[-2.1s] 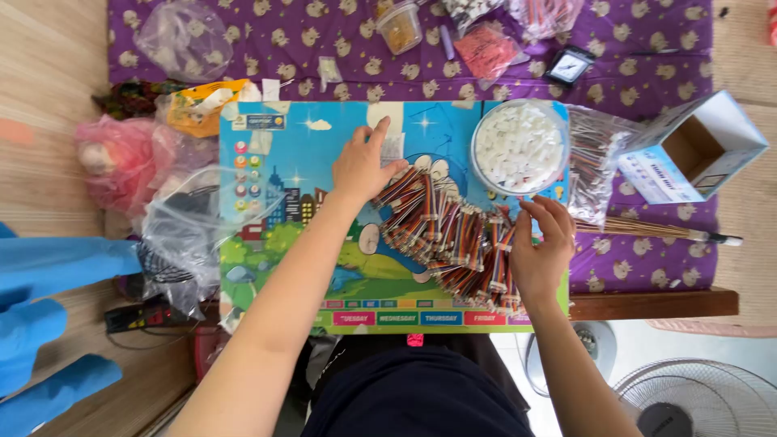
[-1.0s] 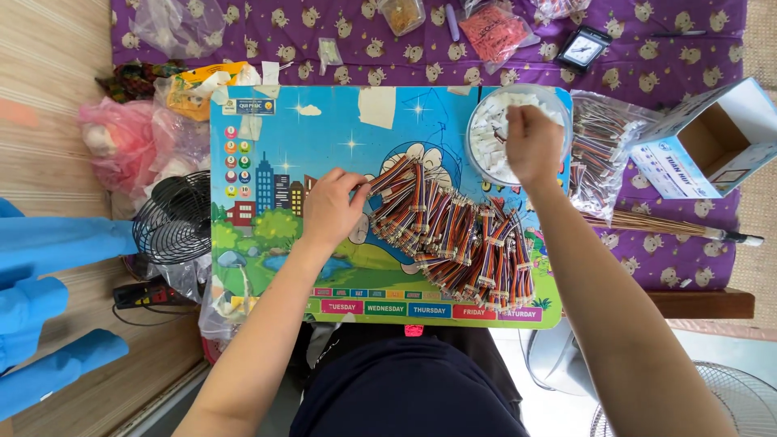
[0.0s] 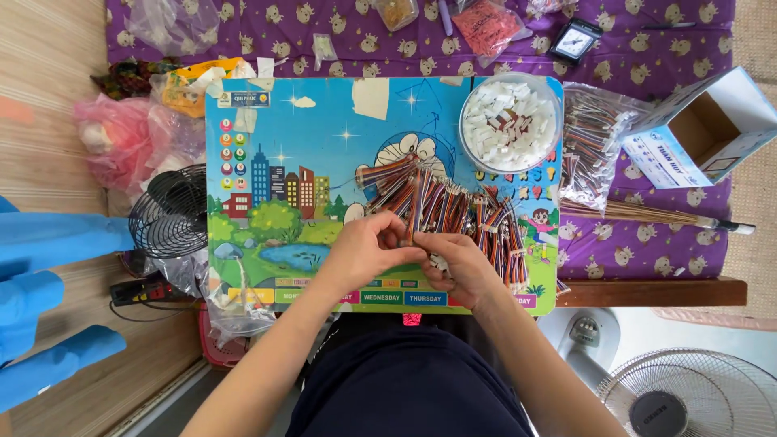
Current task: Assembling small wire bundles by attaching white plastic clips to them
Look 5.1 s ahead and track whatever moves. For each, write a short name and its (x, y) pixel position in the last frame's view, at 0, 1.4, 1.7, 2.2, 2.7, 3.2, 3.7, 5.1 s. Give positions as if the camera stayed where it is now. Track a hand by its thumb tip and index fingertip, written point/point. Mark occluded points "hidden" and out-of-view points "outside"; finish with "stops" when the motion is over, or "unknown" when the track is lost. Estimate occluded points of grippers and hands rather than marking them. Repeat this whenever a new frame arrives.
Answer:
multicolored wire bundle: (413, 214) (412, 262) (408, 261) (408, 265) (410, 272) (400, 266) (395, 271) (397, 260)
handful of white plastic clips: (439, 262) (461, 261) (463, 262) (467, 269) (448, 251) (467, 265) (469, 263) (459, 253)
left hand: (426, 257)/(409, 242) (426, 256)/(433, 255) (423, 259)/(430, 258) (424, 264)/(432, 260) (429, 271)/(437, 268) (415, 267)/(416, 272) (414, 269)/(416, 273) (409, 253)/(416, 269)
right hand: (418, 234)/(413, 252) (453, 243)/(436, 230) (443, 245)/(432, 231) (436, 253)/(425, 244) (445, 230)/(433, 221) (438, 255)/(430, 242) (436, 260)/(432, 246) (422, 250)/(424, 244)

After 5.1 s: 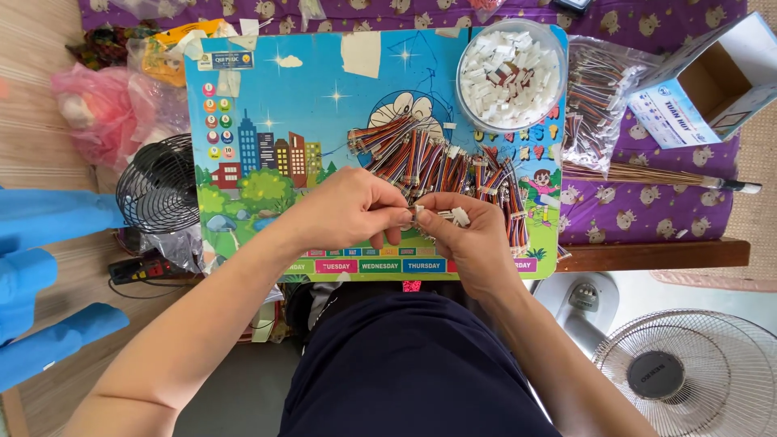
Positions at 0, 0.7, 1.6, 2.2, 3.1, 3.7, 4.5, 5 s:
multicolored wire bundle: (386, 221) (312, 179) (276, 160) stops
multicolored wire bundle: hidden hidden (381, 129) (411, 170) (425, 235) (405, 228) (406, 248) (391, 234)
handful of white plastic clips: (455, 217) (445, 212) (424, 233) (436, 231) (475, 237) (472, 223) (454, 234) (470, 238)
left hand: (403, 218)/(410, 234) (331, 180)/(331, 191) (371, 141)/(368, 140) (414, 181)/(423, 192) (447, 223)/(455, 221) (431, 208)/(436, 212) (429, 256)/(429, 263) (412, 242)/(410, 249)
right hand: (417, 215)/(419, 209) (416, 205)/(415, 205) (405, 200)/(394, 207) (418, 201)/(400, 208) (455, 190)/(442, 191) (478, 194)/(429, 178) (426, 232)/(421, 218) (437, 233)/(430, 218)

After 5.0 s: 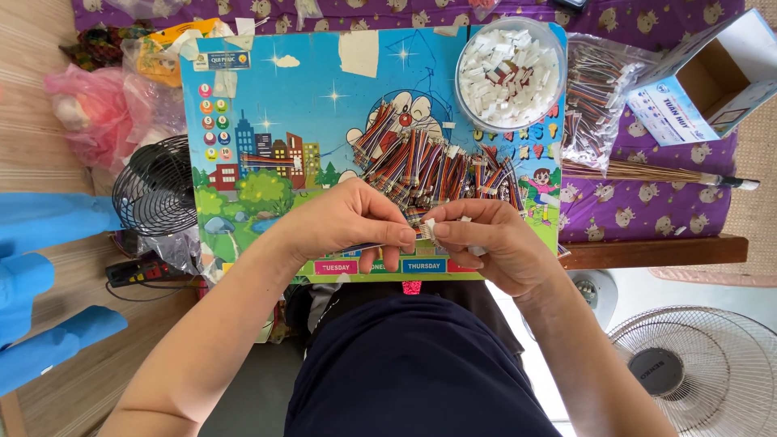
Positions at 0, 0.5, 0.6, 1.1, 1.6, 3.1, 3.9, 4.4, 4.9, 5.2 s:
multicolored wire bundle: (391, 235) (393, 236) (392, 238) (390, 232) (390, 226) (385, 235) (383, 223) (392, 203) (385, 208) (379, 210)
handful of white plastic clips: (470, 239) (471, 238) (471, 236) (461, 228) (460, 228) (453, 225) (445, 230) (451, 221) (445, 221) (439, 222)
left hand: (412, 243)/(410, 251) (414, 242)/(414, 247) (413, 238)/(414, 243) (411, 227)/(415, 242) (409, 220)/(411, 239) (403, 225)/(401, 250) (399, 221)/(390, 243) (398, 210)/(384, 216) (399, 214)/(385, 220) (397, 217)/(382, 224)
right hand: (437, 235)/(430, 219) (436, 236)/(431, 221) (435, 238)/(430, 222) (422, 226)/(425, 215) (422, 221)/(424, 214) (412, 221)/(415, 211) (411, 223)/(410, 216) (418, 213)/(416, 206) (412, 215)/(411, 209) (404, 216)/(404, 210)

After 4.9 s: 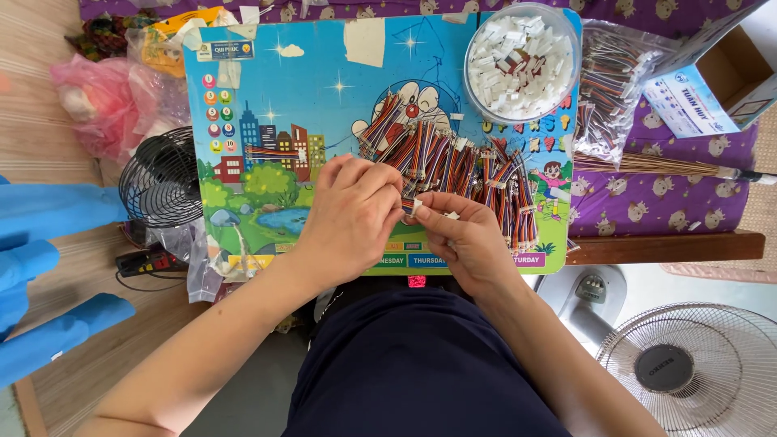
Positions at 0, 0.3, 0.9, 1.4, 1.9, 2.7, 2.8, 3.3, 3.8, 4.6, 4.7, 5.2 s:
multicolored wire bundle: (388, 203) (383, 205) (311, 194) (306, 180) stops
multicolored wire bundle: hidden hidden hidden (423, 144) (435, 139) (436, 142) (426, 143) (398, 214) (400, 263) (427, 263) (431, 269) (446, 272)
handful of white plastic clips: (450, 216) (444, 217) (449, 221) (456, 228) (458, 217) (467, 207) (458, 215) (448, 234) (451, 256) (479, 224) (478, 235) (508, 260)
left hand: (403, 209)/(389, 215) (402, 212)/(386, 219) (335, 190)/(328, 194) (415, 168)/(411, 164) (423, 173)/(415, 169) (435, 167)/(429, 142) (448, 178)/(453, 164) (413, 208)/(426, 210) (428, 254)/(430, 258) (447, 254)/(452, 243) (451, 260)/(455, 251) (472, 273)/(479, 267)
right hand: (416, 210)/(416, 204) (409, 211)/(409, 204) (420, 211)/(418, 210) (439, 192)/(436, 194) (447, 171)/(431, 185) (447, 172)/(440, 180) (439, 188)/(435, 190) (434, 191)/(421, 206) (432, 212)/(422, 227) (464, 196)/(440, 202) (457, 207)/(439, 215) (475, 256)/(458, 243)

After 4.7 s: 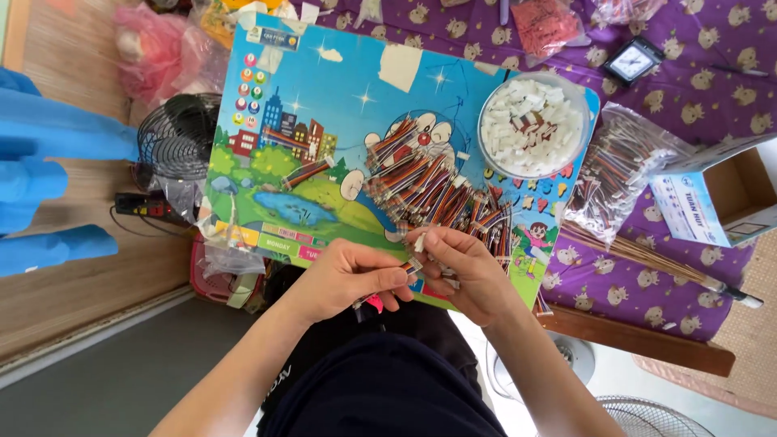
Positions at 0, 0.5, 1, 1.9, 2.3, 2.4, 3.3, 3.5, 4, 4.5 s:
multicolored wire bundle: (386, 285) (402, 297) (368, 307) (346, 289) (361, 287) (363, 286) (371, 278) (372, 273) (323, 207) (294, 199)
handful of white plastic clips: (442, 267) (463, 299) (434, 298) (429, 300) (440, 292) (441, 292) (441, 283) (438, 282) (428, 274) (427, 264)
left hand: (407, 282)/(414, 275) (421, 299)/(430, 296) (387, 311)/(393, 314) (366, 294)/(372, 301) (379, 290)/(384, 297) (381, 290)/(387, 296) (390, 282)/(395, 297) (389, 274)/(381, 292) (341, 212)/(347, 217) (422, 184)/(414, 182)
right hand: (430, 236)/(412, 238) (433, 286)/(423, 270) (400, 307)/(398, 292) (398, 295)/(394, 274) (410, 290)/(404, 273) (409, 288)/(405, 272) (405, 276)/(410, 265) (402, 274)/(407, 264) (399, 259)/(398, 256) (423, 225)/(409, 227)

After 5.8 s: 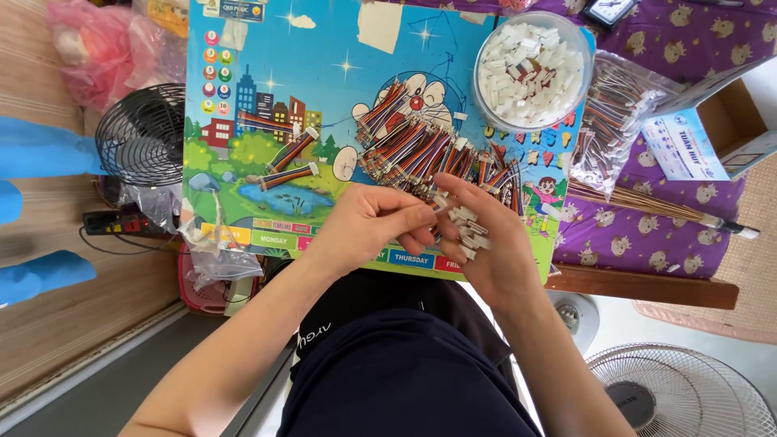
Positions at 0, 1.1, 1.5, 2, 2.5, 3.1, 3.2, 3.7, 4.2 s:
multicolored wire bundle: (416, 220) (410, 249) (400, 245) (400, 245) (399, 244) (394, 242) (394, 239) (393, 244) (389, 238)
left hand: (431, 215)/(436, 219) (425, 251)/(432, 254) (415, 247)/(418, 252) (415, 247)/(421, 254) (413, 246)/(419, 253) (409, 245)/(416, 249) (411, 241)/(415, 249) (405, 253)/(414, 254) (399, 235)/(408, 247)
right hand: (461, 193)/(436, 178) (436, 247)/(429, 226) (443, 247)/(435, 228) (442, 244)/(435, 229) (436, 248)/(432, 231) (430, 244)/(428, 234) (425, 241)/(427, 230) (422, 247)/(422, 238) (420, 238)/(422, 229)

